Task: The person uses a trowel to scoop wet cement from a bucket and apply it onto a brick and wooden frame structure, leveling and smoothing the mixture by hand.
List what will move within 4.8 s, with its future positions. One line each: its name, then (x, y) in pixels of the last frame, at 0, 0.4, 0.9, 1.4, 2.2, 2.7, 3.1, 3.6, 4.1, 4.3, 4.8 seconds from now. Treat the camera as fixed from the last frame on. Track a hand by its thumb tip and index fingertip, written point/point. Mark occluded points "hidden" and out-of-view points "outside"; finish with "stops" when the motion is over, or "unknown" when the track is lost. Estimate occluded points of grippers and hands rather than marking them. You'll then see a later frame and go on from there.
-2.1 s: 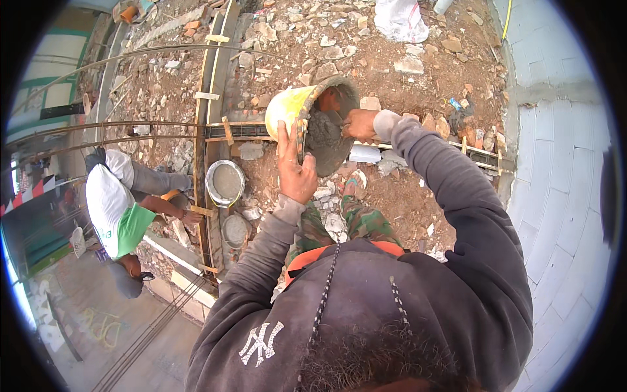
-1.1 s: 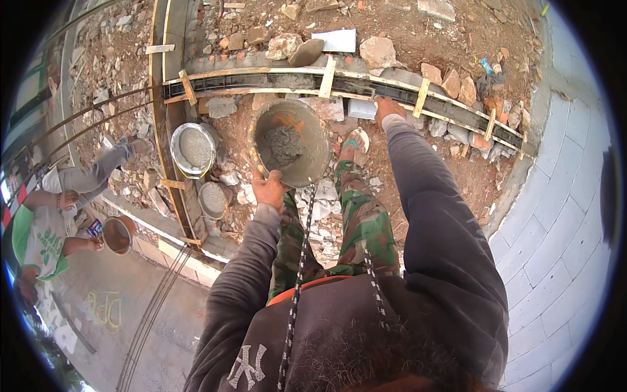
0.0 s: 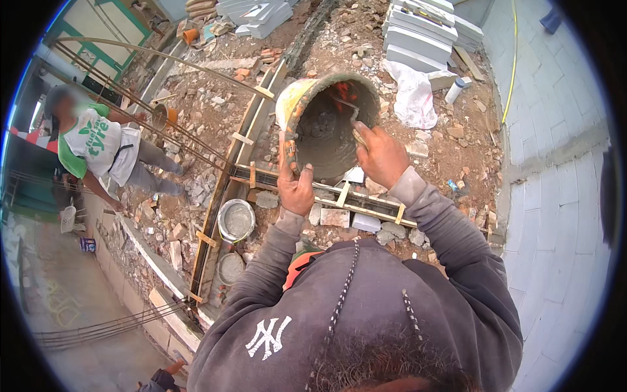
yellow-orange cement bucket: (326, 124) (320, 140) (279, 183) (240, 215) (235, 183) (242, 156) (249, 162) (218, 183) (178, 195) (176, 194) (166, 191)
trowel with wooden handle: (354, 116) (344, 143) (272, 189) (252, 174) (227, 195) (248, 153) (255, 175) (226, 165) (249, 166) (253, 180) (316, 233)
left hand: (307, 169)/(289, 143) (302, 171)/(294, 139) (257, 200)/(252, 190) (225, 223)/(222, 220) (208, 212)/(195, 196) (217, 199)/(198, 174) (221, 193)/(209, 166) (197, 191)/(196, 187) (168, 195)/(169, 195) (166, 194)/(167, 195) (210, 208)/(213, 214)
right hand: (359, 154)/(355, 132) (354, 144)/(353, 149) (283, 189)/(279, 189) (253, 180)/(254, 177) (245, 205)/(233, 194) (259, 174)/(254, 155) (264, 173)/(258, 172) (236, 166)/(236, 166) (251, 174)/(256, 168) (253, 186)/(259, 182) (303, 242)/(312, 247)

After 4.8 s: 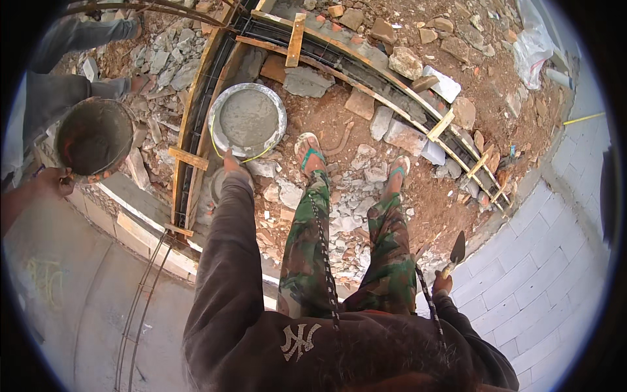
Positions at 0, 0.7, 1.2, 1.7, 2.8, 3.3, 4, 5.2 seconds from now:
trowel with wooden handle: (454, 260) (480, 233) (467, 205) (457, 176) (409, 130) (420, 129) (455, 147) (456, 158)
white bucket with yellow handle: (248, 120) (262, 145) (387, 164) (395, 120) (346, 104) (355, 105) (389, 127) (327, 124)
left hand: (219, 146)/(222, 149) (267, 168)/(267, 172) (491, 269)/(467, 268) (487, 165)/(474, 156) (362, 85)/(360, 92) (373, 86)/(371, 92) (422, 114)/(423, 118) (336, 147)/(330, 153)
right hand: (435, 267)/(440, 271) (455, 250)/(457, 247) (448, 228)/(440, 215) (441, 166)/(427, 163) (418, 119)/(409, 114) (427, 121)/(416, 118) (463, 138)/(455, 133) (449, 175)/(454, 166)

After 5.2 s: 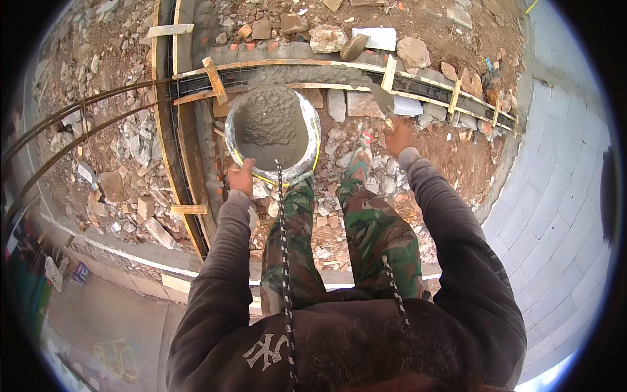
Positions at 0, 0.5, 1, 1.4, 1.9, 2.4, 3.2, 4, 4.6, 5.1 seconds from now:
trowel with wooden handle: (385, 108) (308, 91) (280, 92) (336, 98) (319, 101) (313, 121) (371, 99) (296, 105) (303, 94) (410, 154)
white bucket with yellow handle: (272, 135) (228, 154) (233, 151) (238, 158) (243, 158) (248, 157) (251, 157) (250, 162) (241, 153) (313, 175)
left hand: (253, 159)/(250, 166) (222, 179)/(223, 178) (222, 176)/(224, 175) (231, 181)/(233, 181) (236, 183)/(237, 182) (242, 181)/(242, 180) (244, 182)/(244, 181) (245, 185)/(237, 183) (239, 180)/(239, 178) (295, 201)/(282, 180)
right hand: (384, 129)/(390, 117) (314, 98)/(310, 89) (291, 95)/(290, 91) (349, 107)/(350, 103) (334, 110)/(334, 103) (322, 127)/(322, 131) (383, 109)/(379, 104) (314, 114)/(307, 107) (315, 104)/(308, 97) (430, 180)/(423, 165)

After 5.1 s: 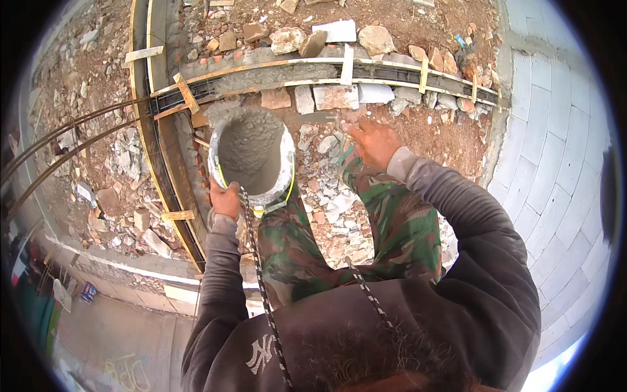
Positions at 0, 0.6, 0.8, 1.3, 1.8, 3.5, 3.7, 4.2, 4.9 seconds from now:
trowel with wooden handle: (333, 120) (447, 131) (444, 132) (410, 84) (399, 111) (391, 85) (386, 86) (392, 94) (399, 125)
white bucket with yellow handle: (252, 159) (448, 137) (444, 134) (391, 123) (397, 129) (391, 133) (390, 133) (394, 138) (401, 140)
left hand: (236, 184)/(225, 167) (438, 146)/(427, 122) (437, 148)/(424, 132) (384, 135)/(376, 130) (393, 136)/(386, 130) (386, 149)/(379, 146) (385, 149)/(380, 146) (389, 150)/(385, 145) (400, 147)/(388, 137)
right hand: (361, 143)/(351, 129) (455, 137)/(446, 128) (456, 139)/(447, 132) (420, 95)/(415, 86) (411, 117)/(406, 112) (401, 94)/(397, 90) (397, 95)/(392, 91) (402, 101)/(398, 98) (410, 129)/(405, 124)

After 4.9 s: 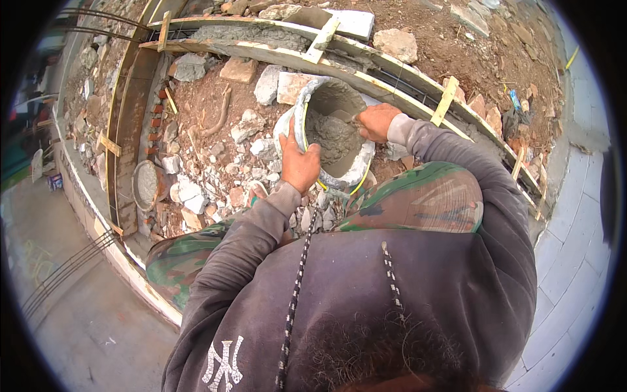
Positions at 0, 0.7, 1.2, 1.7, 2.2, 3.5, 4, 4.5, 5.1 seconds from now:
trowel with wooden handle: (347, 120) (360, 118) (379, 71) (348, 99) (350, 113) (318, 123) (378, 51) (339, 41) (320, 112)
white bucket with yellow handle: (325, 134) (318, 132) (311, 130) (317, 110) (313, 112) (294, 97) (262, 95) (266, 75) (289, 80)
left hand: (316, 148)/(295, 118) (292, 150)/(285, 132) (289, 145)/(283, 133) (304, 134)/(288, 92) (286, 137)/(276, 112) (271, 128)/(250, 91) (245, 131)/(229, 106) (254, 119)/(222, 89) (269, 120)/(241, 85)
right hand: (367, 133)/(363, 124) (388, 128)/(374, 119) (395, 93)/(387, 75) (365, 113)/(354, 102) (384, 123)/(365, 111) (338, 128)/(323, 122) (405, 83)/(394, 55) (374, 77)/(354, 52) (343, 120)/(327, 112)

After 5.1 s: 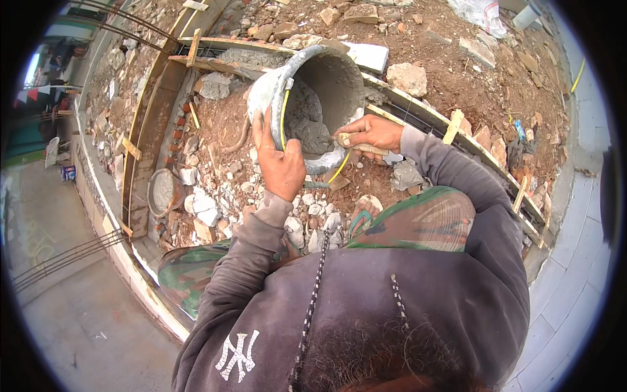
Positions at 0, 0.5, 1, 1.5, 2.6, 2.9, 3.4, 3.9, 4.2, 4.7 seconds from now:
trowel with wooden handle: (331, 139) (383, 99) (326, 52) (327, 129) (362, 96) (395, 107) (306, 88) (326, 98) (318, 88) (393, 105)
white bucket with yellow handle: (308, 110) (276, 105) (291, 71) (315, 99) (267, 96) (261, 93) (269, 61) (305, 64) (303, 71) (252, 54)
left hand: (290, 141)/(269, 110) (259, 140)/(240, 119) (273, 129)/(245, 89) (281, 131)/(265, 94) (245, 130)/(231, 109) (242, 134)/(221, 112) (260, 121)/(225, 85) (275, 120)/(254, 72) (266, 105)/(259, 85) (222, 92)/(211, 72)
right hand: (349, 146)/(337, 139) (398, 129)/(391, 105) (351, 89)/(341, 66) (346, 135)/(331, 128) (373, 111)/(368, 101) (409, 127)/(401, 111) (342, 115)/(332, 99) (346, 104)/(332, 98) (351, 97)/(333, 89) (404, 126)/(400, 107)

